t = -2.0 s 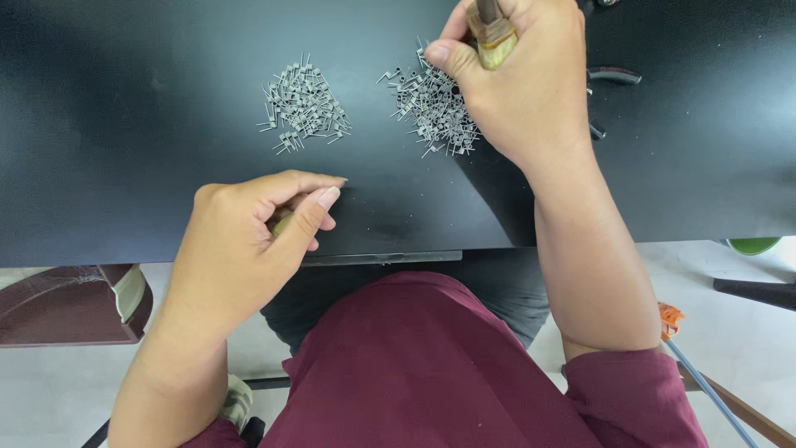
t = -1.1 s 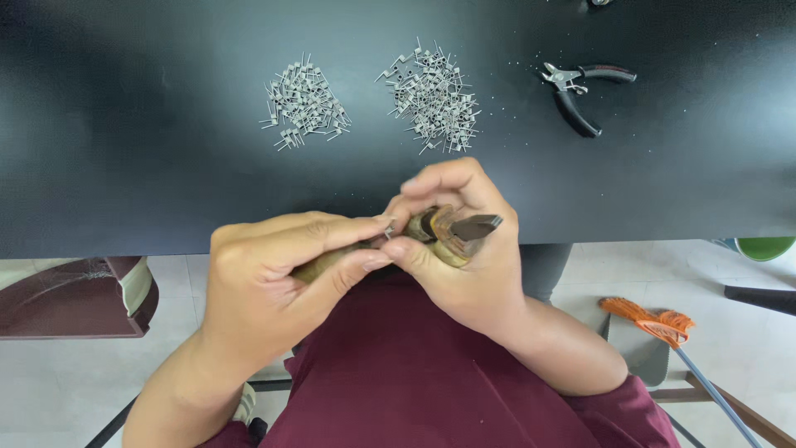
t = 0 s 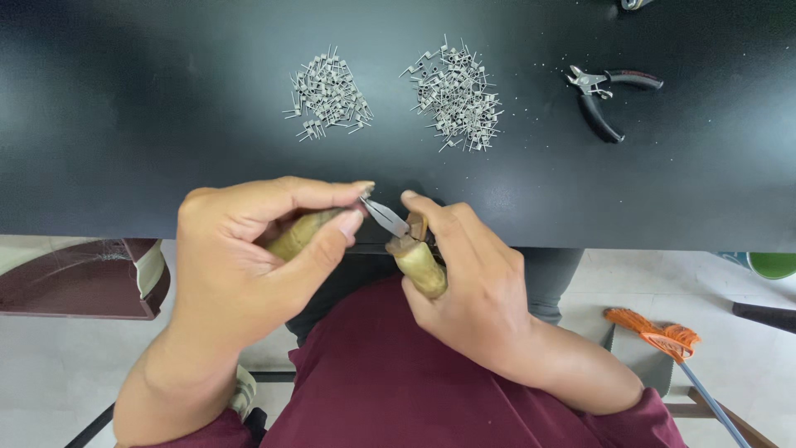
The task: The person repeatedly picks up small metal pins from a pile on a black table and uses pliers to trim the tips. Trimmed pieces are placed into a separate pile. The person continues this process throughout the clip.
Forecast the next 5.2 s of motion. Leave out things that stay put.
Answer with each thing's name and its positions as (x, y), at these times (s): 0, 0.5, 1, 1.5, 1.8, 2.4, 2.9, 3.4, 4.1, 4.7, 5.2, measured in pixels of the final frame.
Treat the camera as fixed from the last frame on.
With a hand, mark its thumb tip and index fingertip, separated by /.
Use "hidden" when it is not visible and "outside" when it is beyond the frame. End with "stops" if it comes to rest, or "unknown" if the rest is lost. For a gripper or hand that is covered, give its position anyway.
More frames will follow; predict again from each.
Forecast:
pliers with tape-wrapped handles: (414, 251) (412, 270) (418, 274) (420, 273) (420, 269) (453, 266) (456, 299) (461, 328) (465, 358) (441, 260) (418, 248)
rod tool with tape-wrapped handle: (302, 233) (294, 229) (286, 255) (290, 256) (288, 258) hidden hidden hidden (341, 341) (299, 167) (299, 202)
small metal spring pin: (366, 197) (362, 205) (366, 236) (363, 234) (361, 235) (354, 230) (363, 315) (366, 361) (373, 407) (362, 138) (373, 178)
left hand: (357, 215)/(364, 195) (346, 219)/(361, 208) (348, 244)/(371, 229) (349, 249)/(369, 233) (348, 241)/(366, 227) (326, 223)/(339, 219) (357, 311)/(354, 303) (367, 358)/(368, 341) (375, 402)/(370, 388) (369, 175)/(352, 144) (364, 191)/(371, 169)
right hand: (412, 241)/(405, 200) (419, 305)/(384, 253) (425, 294)/(386, 255) (425, 294)/(388, 261) (424, 296)/(391, 269) (437, 241)/(425, 213) (433, 291)/(433, 238) (433, 329)/(434, 269) (443, 340)/(427, 295) (416, 279)/(414, 223) (419, 265)/(387, 213)

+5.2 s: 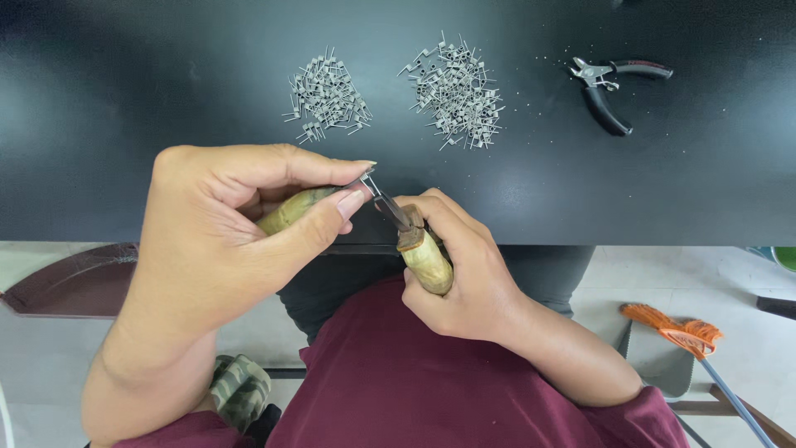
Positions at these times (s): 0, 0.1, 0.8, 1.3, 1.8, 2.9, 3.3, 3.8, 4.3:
pliers with tape-wrapped handles: (419, 251) (418, 253) (418, 257) (417, 265) (419, 274) (431, 298) (426, 288) (428, 300) (431, 296)
rod tool with tape-wrapped handle: (294, 210) (292, 211) (279, 217) (272, 216) (278, 230) (294, 266) (304, 270) (299, 261) (308, 263)
small metal spring pin: (371, 183) (370, 184) (367, 192) (367, 197) (366, 210) (379, 253) (390, 244) stops
left hand: (359, 197)/(366, 175) (356, 194)/(366, 174) (356, 205)/(364, 181) (351, 185)/(352, 197) (348, 199)/(350, 198) (372, 247)/(362, 266) (375, 244)/(364, 265) (391, 241)/(386, 261) (377, 242)/(364, 260)
right hand: (420, 268)/(387, 217) (418, 270)/(384, 219) (413, 270)/(378, 222) (411, 293)/(363, 243) (417, 302)/(362, 260) (420, 308)/(393, 254) (417, 285)/(397, 230) (416, 305)/(395, 254) (425, 311)/(397, 245)

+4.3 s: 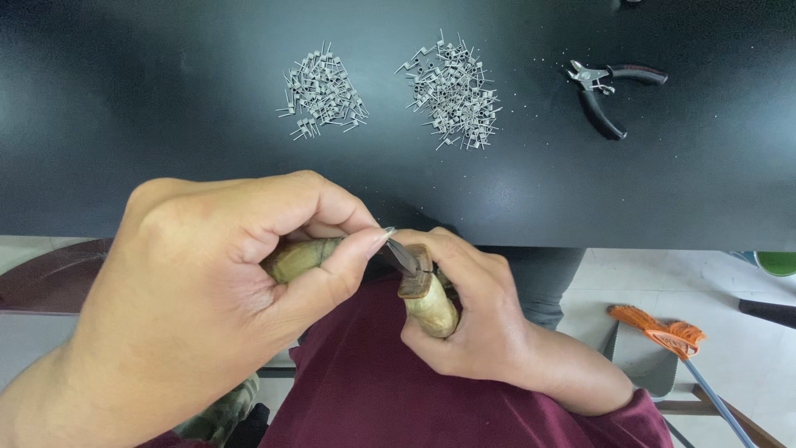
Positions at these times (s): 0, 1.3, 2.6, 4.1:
pliers with tape-wrapped handles: (424, 295) (549, 205) (576, 198) (576, 198)
left hand: (372, 238)/(358, 257) (383, 236)/(374, 257) (390, 151)/(389, 160) (346, 91)/(349, 98)
right hand: (417, 310)/(391, 242) (531, 219)/(549, 163) (414, 196)/(413, 201) (452, 36)/(446, 41)

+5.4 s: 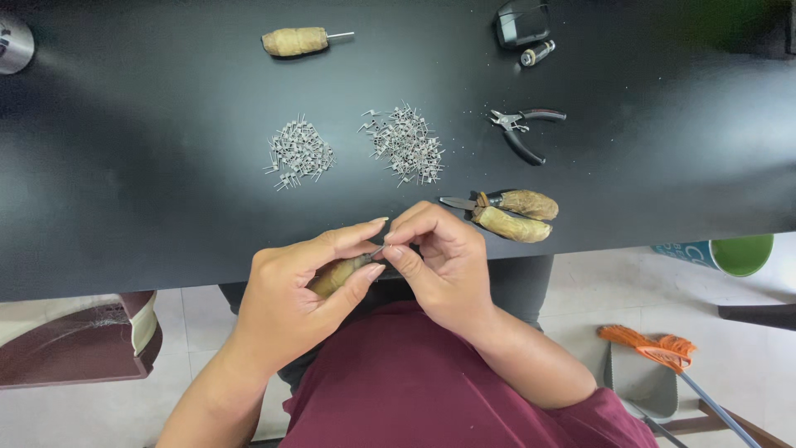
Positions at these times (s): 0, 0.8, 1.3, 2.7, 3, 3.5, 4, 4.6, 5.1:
pliers with tape-wrapped handles: (507, 213) (417, 283) (392, 280) (397, 289) (404, 281) (412, 298) (409, 309) (407, 341) (402, 354)
rod tool with tape-wrapped handle: (336, 274) (309, 248) (285, 260) (275, 296) (281, 272) hidden hidden (309, 344) (301, 338)
small metal spring pin: (379, 251) (353, 220) (347, 234) (342, 250) (339, 240) (335, 286) (331, 340) (335, 389) (336, 394)
left hand: (376, 271)/(376, 226) (353, 240)/(354, 220) (332, 248)/(341, 235) (322, 256)/(340, 246) (329, 254)/(331, 231) (284, 284)/(300, 288) (329, 335)/(320, 325) (335, 388)/(335, 370) (336, 391)/(336, 382)
right hand: (389, 245)/(392, 244) (389, 331)/(389, 259) (398, 307)/(365, 261) (405, 315)/(358, 288) (408, 309)/(387, 281) (402, 284)/(386, 250) (404, 282)/(385, 266) (392, 340)/(379, 302) (393, 361)/(377, 317)

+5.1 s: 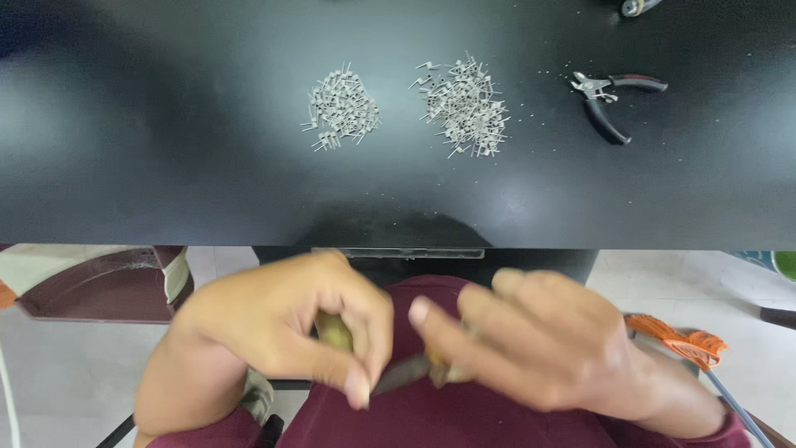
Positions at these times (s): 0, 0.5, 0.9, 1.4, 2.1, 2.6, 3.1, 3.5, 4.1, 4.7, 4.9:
pliers with tape-wrapped handles: (448, 363) (434, 254) (426, 254) (421, 259) (419, 270) (421, 279) (442, 313) (451, 315) (424, 314) (440, 326) (434, 327)
rod tool with tape-wrapped handle: (333, 331) (322, 210) (305, 216) (296, 222) (292, 222) (293, 238) (304, 311) (308, 285) (318, 290) (297, 297) (306, 291)
small metal spring pin: (369, 398) (381, 179) (379, 192) (375, 199) (375, 203) (372, 214) (390, 277) (394, 268) (400, 259) (401, 269) (402, 266)
left hand: (371, 398)/(369, 383) (372, 194)/(374, 183) (366, 203)/(375, 184) (361, 209)/(374, 192) (361, 194)/(361, 199) (359, 208)/(361, 202) (372, 291)/(374, 272) (380, 263)/(378, 278) (388, 266)/(375, 283) (361, 287)/(355, 300) (367, 275)/(361, 288)
right hand: (434, 366)/(420, 313) (438, 276)/(404, 225) (432, 272)/(395, 219) (421, 275)/(390, 221) (412, 300)/(369, 246) (416, 307)/(368, 261) (426, 334)/(412, 315) (435, 316)/(418, 259) (416, 306)/(408, 255) (426, 329)/(406, 274) (424, 336)/(403, 277)

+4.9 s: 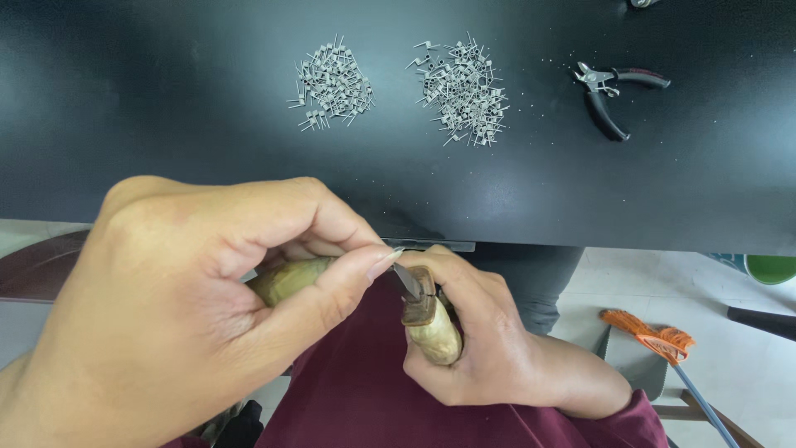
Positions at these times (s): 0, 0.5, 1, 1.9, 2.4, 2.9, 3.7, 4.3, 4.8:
pliers with tape-wrapped handles: (428, 320) (468, 286) (562, 200) stops
rod tool with tape-wrapped handle: (291, 279) (294, 267) (325, 262) hidden hidden hidden hidden hidden hidden
black-handled wire cutters: (613, 91) (613, 91) (613, 91) (468, 280) (460, 280) (450, 272) stops
small metal spring pin: (397, 255) (389, 263) (406, 270) (439, 250) (436, 251) (428, 243) stops
left hand: (360, 263)/(352, 278) (381, 267)/(375, 281) (402, 253)/(401, 271) (419, 255)/(420, 238) (417, 255)/(416, 242) (410, 245)/(411, 235) stops
right hand: (415, 328)/(396, 266) (437, 310)/(454, 253) (593, 112)/(645, 42) (476, 305)/(407, 182) (460, 305)/(408, 180) (444, 287)/(410, 179) (450, 286)/(399, 172) (453, 288)/(395, 171) (444, 287)/(409, 175)

